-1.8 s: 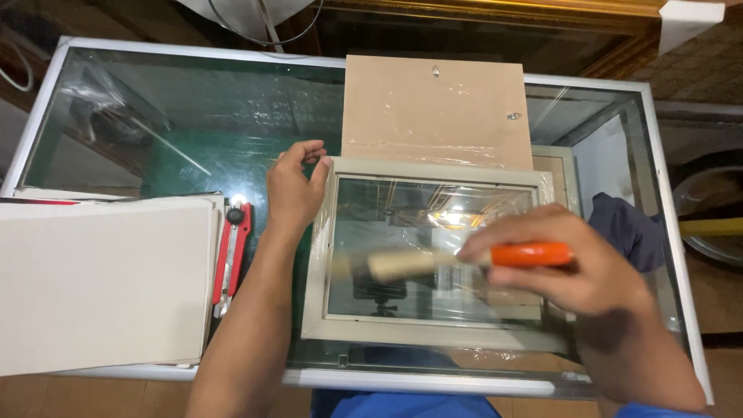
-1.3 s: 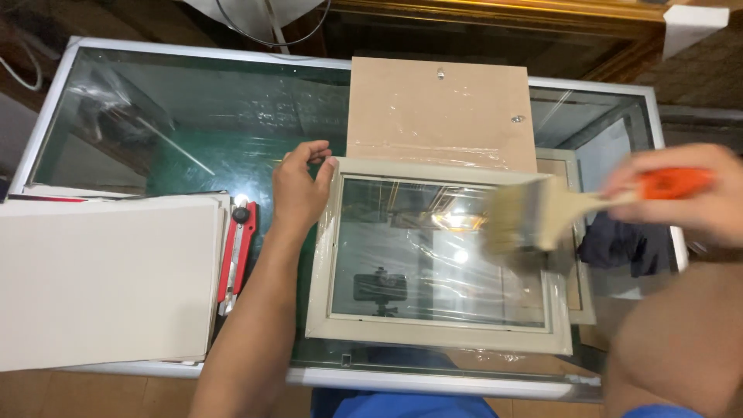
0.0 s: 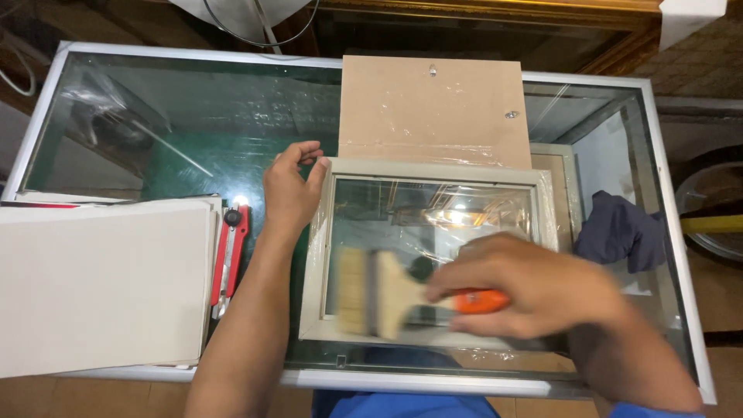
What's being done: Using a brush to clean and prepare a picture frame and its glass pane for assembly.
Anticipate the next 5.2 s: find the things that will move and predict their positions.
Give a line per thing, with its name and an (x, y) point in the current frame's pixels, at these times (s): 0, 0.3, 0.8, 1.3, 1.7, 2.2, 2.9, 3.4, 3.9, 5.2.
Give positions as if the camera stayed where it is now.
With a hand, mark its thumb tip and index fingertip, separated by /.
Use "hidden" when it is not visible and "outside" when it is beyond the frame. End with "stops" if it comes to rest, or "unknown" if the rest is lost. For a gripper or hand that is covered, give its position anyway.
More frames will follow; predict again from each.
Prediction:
wide paintbrush with orange-tipped handle: (412, 296) (600, 274) (587, 159) (556, 145) (511, 179) (462, 175) (425, 155) (397, 258) (396, 351) (438, 324)
right hand: (458, 323)/(435, 303) (642, 288)/(626, 268) (618, 163)/(612, 152) (584, 153)/(580, 138) (537, 183)/(535, 163) (493, 196)/(490, 172) (442, 207)/(446, 172) (463, 283)/(437, 256) (471, 380)/(431, 345) (487, 368)/(462, 336)

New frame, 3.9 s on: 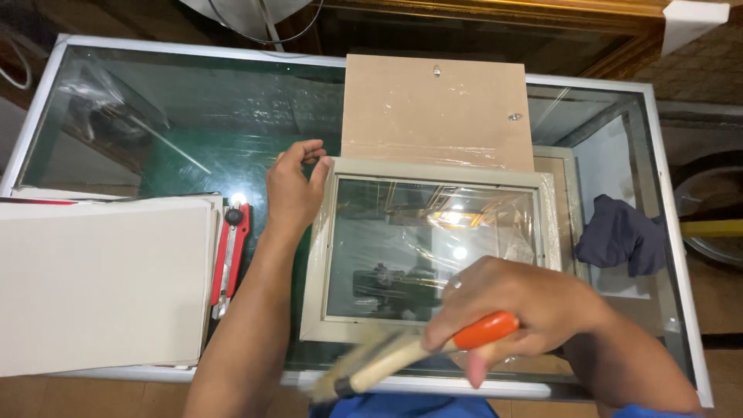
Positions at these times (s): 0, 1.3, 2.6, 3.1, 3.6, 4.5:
wide paintbrush with orange-tipped handle: (401, 354) (443, 328) (491, 302) (503, 344) (515, 307) (531, 335)
right hand: (476, 386)/(436, 349) (493, 374)/(468, 341) (559, 335)/(526, 306) (546, 393)/(528, 361) (541, 354)/(541, 334) (620, 376)/(575, 351)

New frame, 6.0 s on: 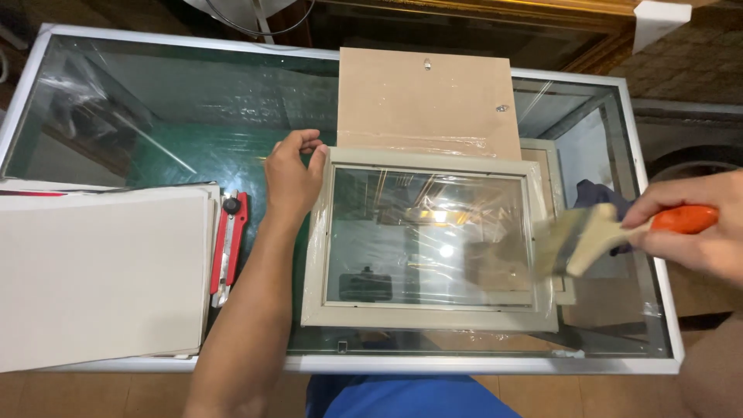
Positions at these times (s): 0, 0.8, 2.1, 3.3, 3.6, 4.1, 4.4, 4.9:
wide paintbrush with orange-tipped handle: (606, 235) (630, 269) (509, 155) (398, 162) (412, 333) (410, 178) (561, 172) (398, 226)
right hand: (647, 241)/(633, 233) (678, 248)/(668, 272) (543, 151)/(540, 142) (417, 200)/(413, 182) (482, 364)/(449, 342) (447, 199)/(442, 182) (592, 172)/(586, 163) (431, 237)/(423, 221)

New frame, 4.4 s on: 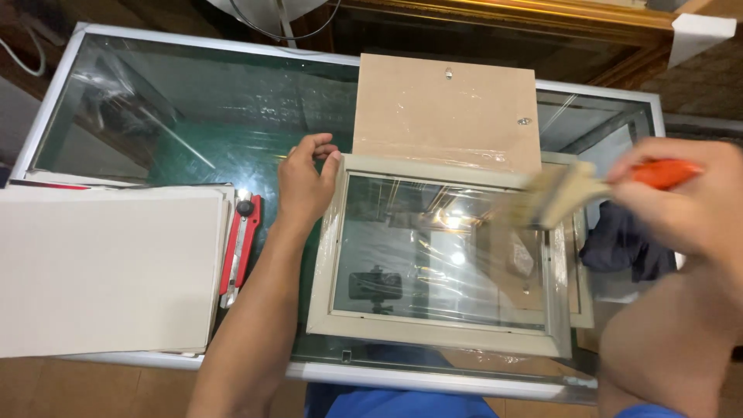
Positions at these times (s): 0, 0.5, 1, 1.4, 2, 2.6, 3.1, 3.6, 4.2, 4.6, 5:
wide paintbrush with orange-tipped handle: (583, 189) (407, 239) (637, 203) (418, 286) (574, 237) (515, 233) (465, 302) (448, 294) (391, 210) (427, 269) (446, 185)
left hand: (334, 159)/(329, 139) (340, 159)/(333, 141) (350, 168)/(341, 153) (349, 167)/(338, 152) (348, 168)/(337, 153) (347, 169)/(337, 152) (343, 162)/(337, 153) (337, 160)/(332, 141) (327, 158)/(329, 139) stops
right hand: (617, 192)/(611, 181) (441, 252)/(434, 236) (662, 217)/(660, 201) (461, 308)/(451, 289) (624, 214)/(609, 216) (554, 215)/(543, 223) (511, 281)/(491, 284) (513, 281)/(485, 262) (418, 254)/(412, 240) (509, 291)/(484, 274) (485, 185)/(483, 190)

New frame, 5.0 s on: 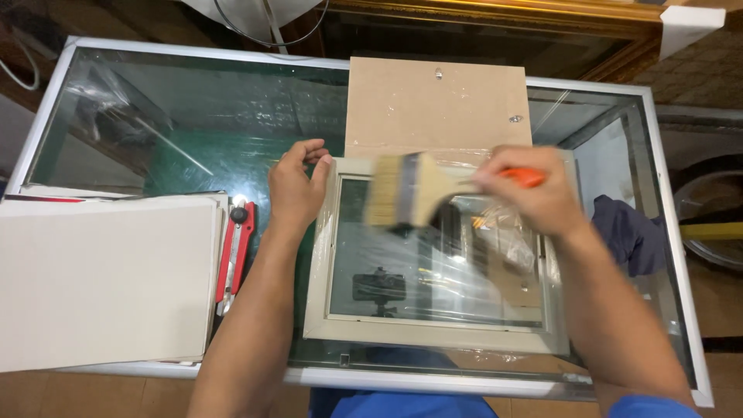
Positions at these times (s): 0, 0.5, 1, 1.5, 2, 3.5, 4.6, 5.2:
wide paintbrush with orange-tipped handle: (439, 186) (548, 185) (542, 204) (410, 239) (622, 238) (446, 189) (424, 227) (390, 196)
left hand: (325, 161)/(320, 144) (328, 165)/(322, 145) (326, 166)/(322, 147) (327, 164)/(321, 146) (330, 166)/(324, 149) (462, 182)/(471, 170) (421, 244)/(415, 232) (383, 208)/(375, 199)
right hand: (477, 185)/(476, 190) (596, 215)/(599, 196) (584, 182)/(574, 190) (461, 289)/(453, 271) (645, 228)/(644, 244) outside outside/(742, 214) outside/(728, 202)

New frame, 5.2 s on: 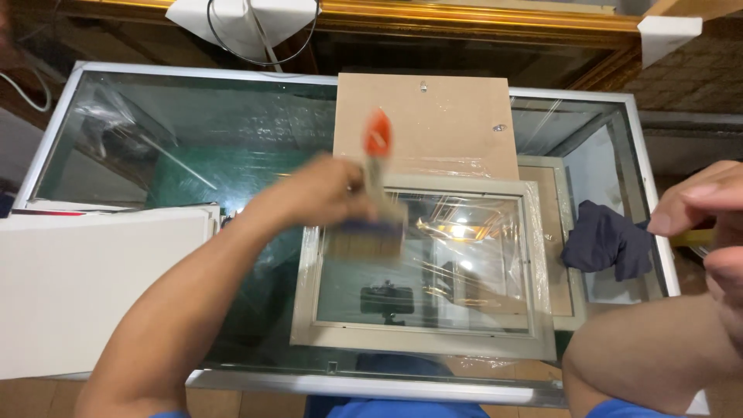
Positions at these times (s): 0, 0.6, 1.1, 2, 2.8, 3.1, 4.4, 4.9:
wide paintbrush with orange-tipped handle: (371, 197) (331, 174) (483, 171) (335, 168) (387, 256) (418, 270) (561, 274) (447, 192)
cream picture frame with glass pane: (423, 262) (423, 262) (423, 262) (423, 262) (423, 262) (423, 262) (423, 262) (417, 243)
left hand: (365, 209)/(358, 201) (327, 194)/(320, 184) (487, 183)/(488, 157) (327, 193)/(344, 176) (379, 269)/(397, 261) (407, 280)/(442, 275) (544, 306)/(532, 277) (343, 154)/(350, 145)
right hand: (711, 251)/(687, 193) (702, 250)/(683, 190) outside/(703, 213) (701, 247)/(672, 188) (717, 299)/(685, 225) (680, 267)/(674, 235) (594, 305)/(583, 170) (470, 215)/(460, 184)

